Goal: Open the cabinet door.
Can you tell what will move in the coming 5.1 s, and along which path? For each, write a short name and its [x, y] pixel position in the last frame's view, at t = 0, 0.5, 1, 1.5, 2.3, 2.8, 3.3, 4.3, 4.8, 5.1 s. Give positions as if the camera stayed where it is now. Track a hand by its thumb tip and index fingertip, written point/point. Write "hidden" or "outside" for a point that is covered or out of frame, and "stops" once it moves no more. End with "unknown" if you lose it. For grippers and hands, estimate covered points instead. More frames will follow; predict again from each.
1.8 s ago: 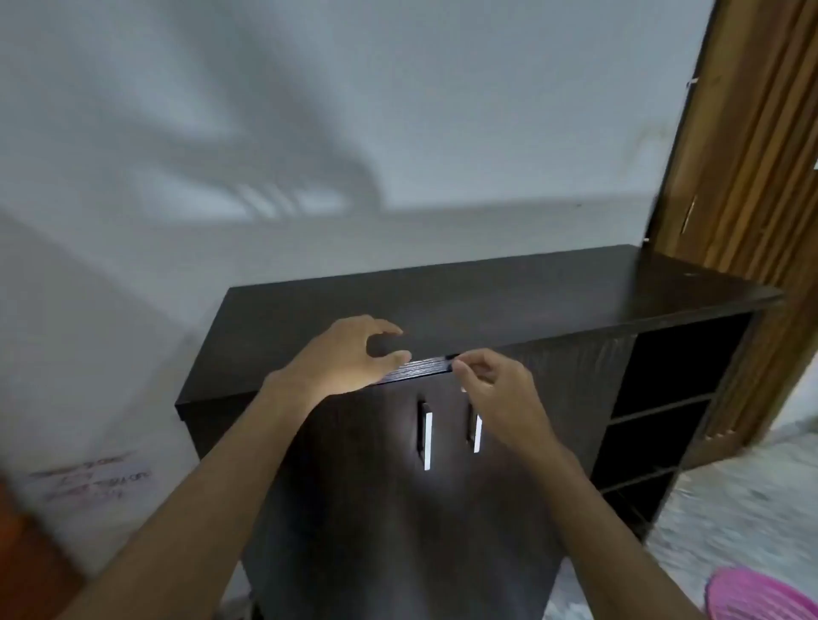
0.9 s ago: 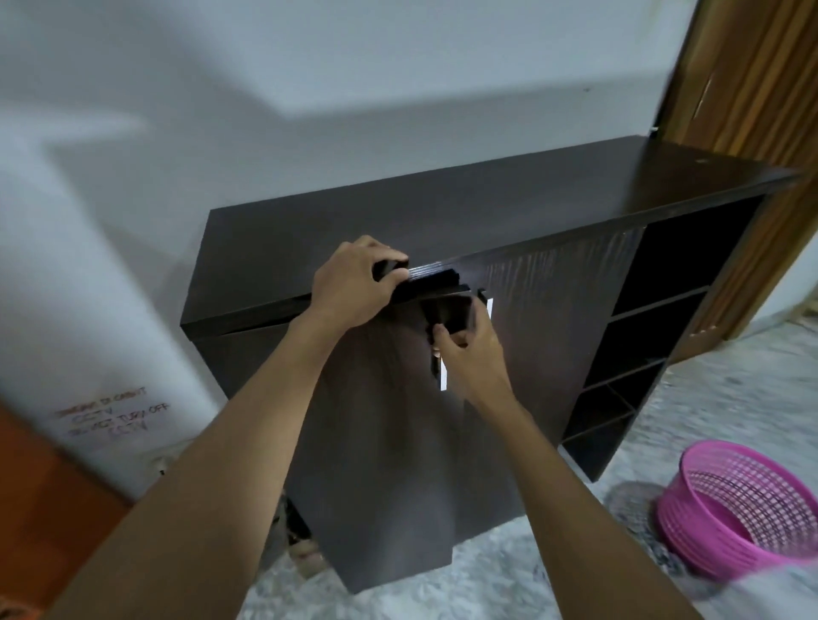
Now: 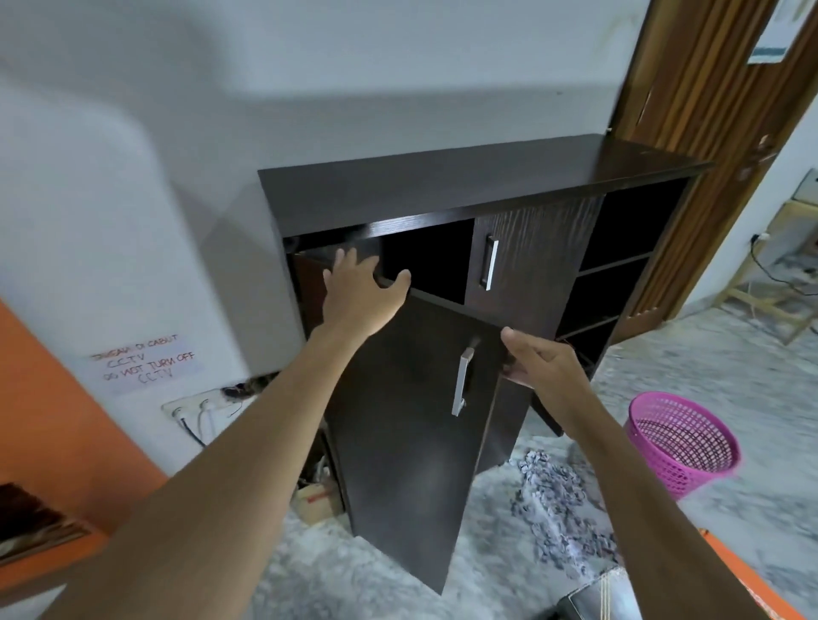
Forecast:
dark cabinet door with silver handle: [403, 428] [353, 466] [283, 322] stops
dark streaked cabinet door with silver handle: [524, 313] [524, 313] [524, 313] [524, 313] [524, 313] [529, 328] [536, 338] [606, 365] [604, 367] [566, 360]
left hand: [406, 270]/[377, 254] [332, 316]/[306, 294] [321, 319]/[303, 288] [421, 247]/[413, 226] [486, 205]/[479, 194] [486, 202]/[479, 194] [486, 201]/[479, 194] [509, 215]/[500, 198] [510, 223]/[500, 202] [608, 266]/[599, 252]
right hand: [504, 334]/[483, 338] [345, 440]/[348, 375] [338, 417]/[336, 368] [487, 296]/[482, 283] [489, 238]/[490, 244] [485, 247]/[531, 212] [515, 264]/[545, 230] [699, 279]/[760, 251] [712, 280]/[755, 250] [737, 336]/[752, 317]

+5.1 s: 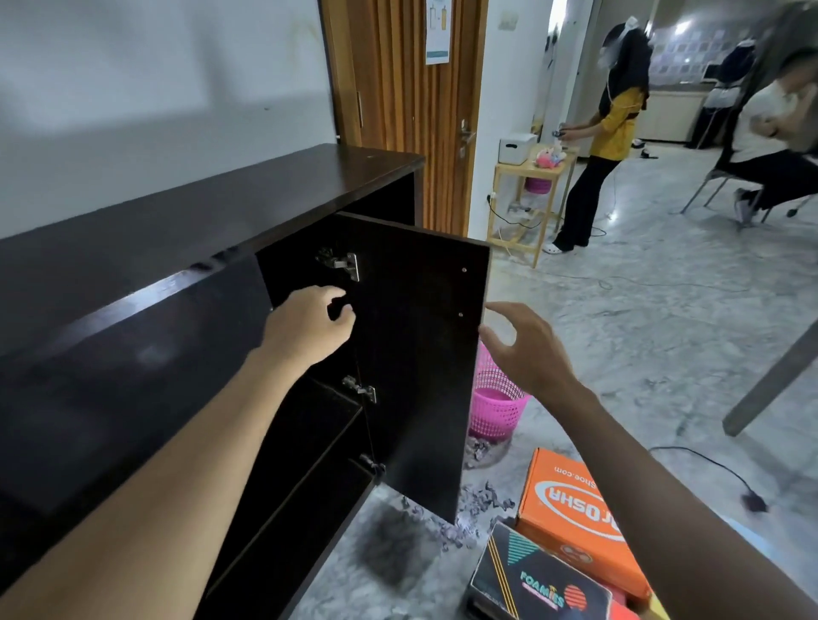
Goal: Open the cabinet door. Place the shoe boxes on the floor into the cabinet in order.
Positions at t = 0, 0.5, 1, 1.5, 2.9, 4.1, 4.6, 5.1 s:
black Foamies shoe box: [539, 588] [539, 588] [539, 588] [540, 609] [409, 586] [287, 594] [279, 580] [252, 564]
left hand: [352, 302]/[343, 285] [523, 493]/[520, 485] [535, 602]/[524, 587] [494, 590]/[480, 574] [366, 576]/[358, 566] outside [270, 611]/[245, 600] [246, 598]/[219, 583]
right hand: [482, 328]/[487, 303] [606, 508]/[604, 485] outside outside [440, 588]/[471, 554] [314, 566]/[329, 530] [304, 571]/[312, 544] [272, 562]/[272, 544]

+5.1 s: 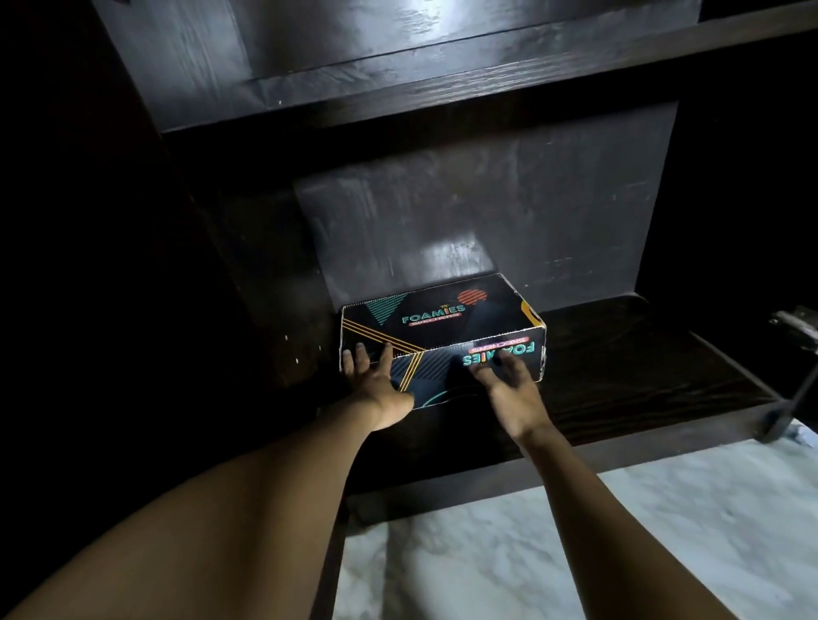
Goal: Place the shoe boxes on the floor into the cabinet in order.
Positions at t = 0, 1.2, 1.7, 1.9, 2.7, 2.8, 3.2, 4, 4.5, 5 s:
black Foamies shoe box: [438, 335] [477, 418] stops
brown shoe box with diamond logo: hidden hidden hidden hidden hidden hidden hidden outside [464, 327] [439, 305]
left hand: [406, 391]/[385, 338] [786, 497]/[758, 464] unknown
right hand: [471, 372]/[485, 356] outside unknown

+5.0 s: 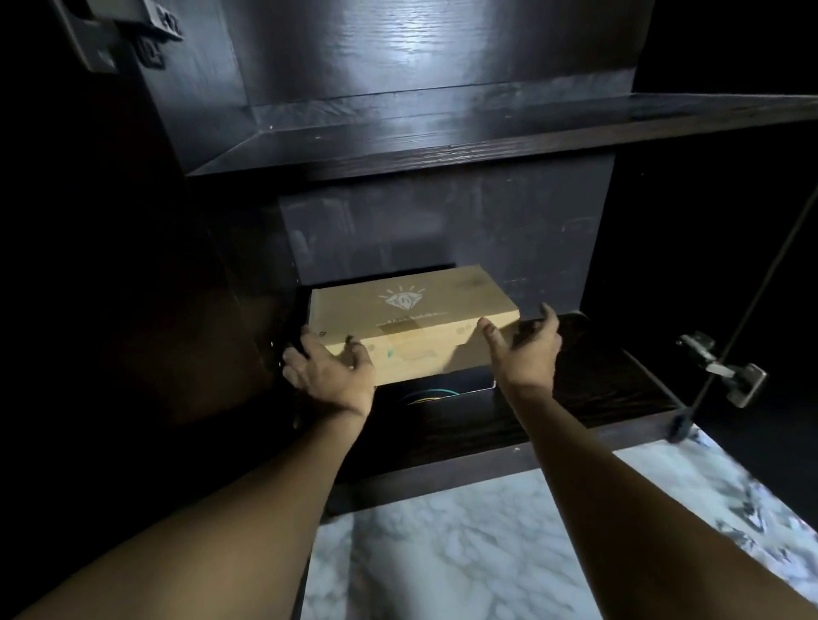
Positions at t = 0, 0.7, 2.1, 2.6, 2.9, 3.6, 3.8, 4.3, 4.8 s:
brown shoe box with diamond logo: [409, 320] [396, 293] [387, 325] stops
left hand: [354, 342]/[310, 335] [350, 340]/[334, 293] outside outside outside outside outside outside [607, 526]/[563, 466]
right hand: [481, 323]/[534, 305] [430, 336]/[463, 300] outside unknown

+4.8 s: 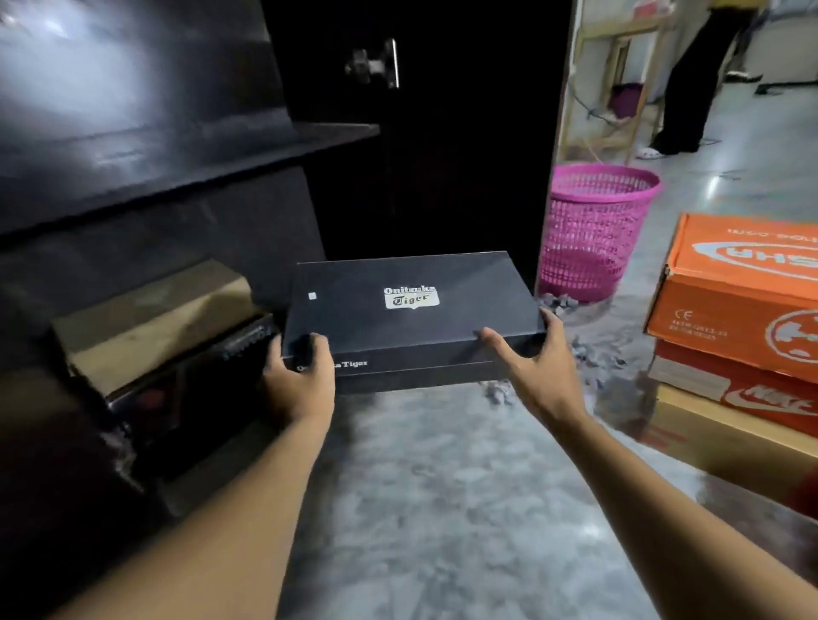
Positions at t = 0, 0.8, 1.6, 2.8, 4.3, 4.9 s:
black Onitsuka Tiger shoe box: [412, 320] [194, 277] [142, 267] [143, 277] stops
left hand: [310, 333]/[297, 330] [91, 295]/[54, 310] [123, 320]/[54, 282] [285, 267]/[288, 270] outside outside
right hand: [483, 330]/[529, 304] [255, 258]/[284, 231] [189, 266]/[215, 242] [327, 242]/[339, 231] outside outside

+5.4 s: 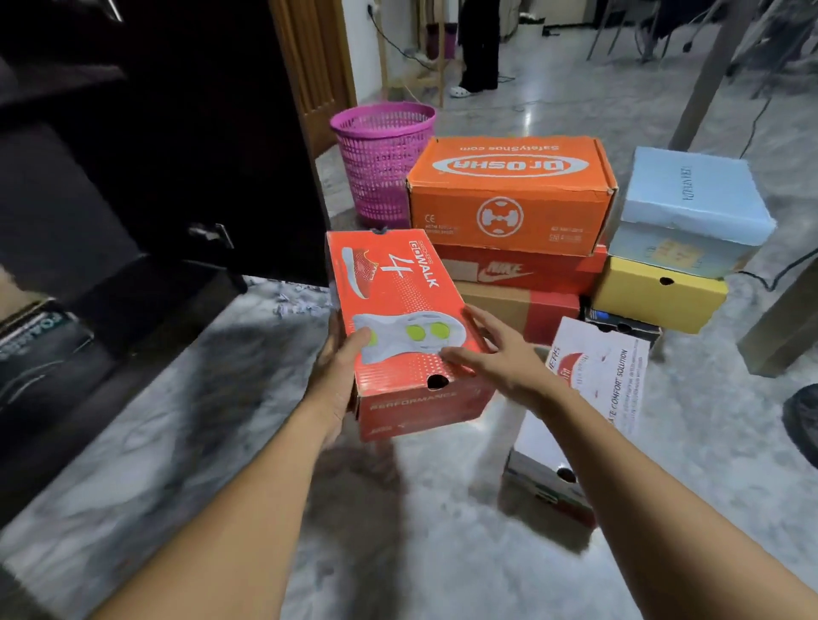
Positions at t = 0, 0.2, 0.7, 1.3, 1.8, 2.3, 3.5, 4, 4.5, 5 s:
red GoWalk 4 shoe box: [403, 326] [336, 293] [142, 221] [145, 253] [142, 262] [139, 249] [146, 255] [146, 255] hidden hidden
white Skechers Arch Fit shoe box: [588, 403] [588, 403] [588, 403] [588, 403] [588, 403] [588, 403] [588, 403] [588, 403] [588, 403] [567, 418]
left hand: [373, 332]/[371, 311] [300, 293]/[305, 276] [130, 228]/[89, 205] [152, 252]/[107, 253] [163, 287]/[135, 281] [152, 270]/[139, 269] [224, 241]/[226, 242] [433, 251]/[432, 248] [564, 375]/[555, 368] [545, 429]/[529, 410]
right hand: [445, 350]/[464, 303] [381, 346]/[390, 289] [202, 239]/[211, 196] [190, 256]/[193, 239] [170, 272]/[188, 246] [171, 264]/[190, 258] [238, 211]/[242, 198] [462, 253]/[470, 235] [607, 379]/[623, 365] [579, 453]/[602, 423]

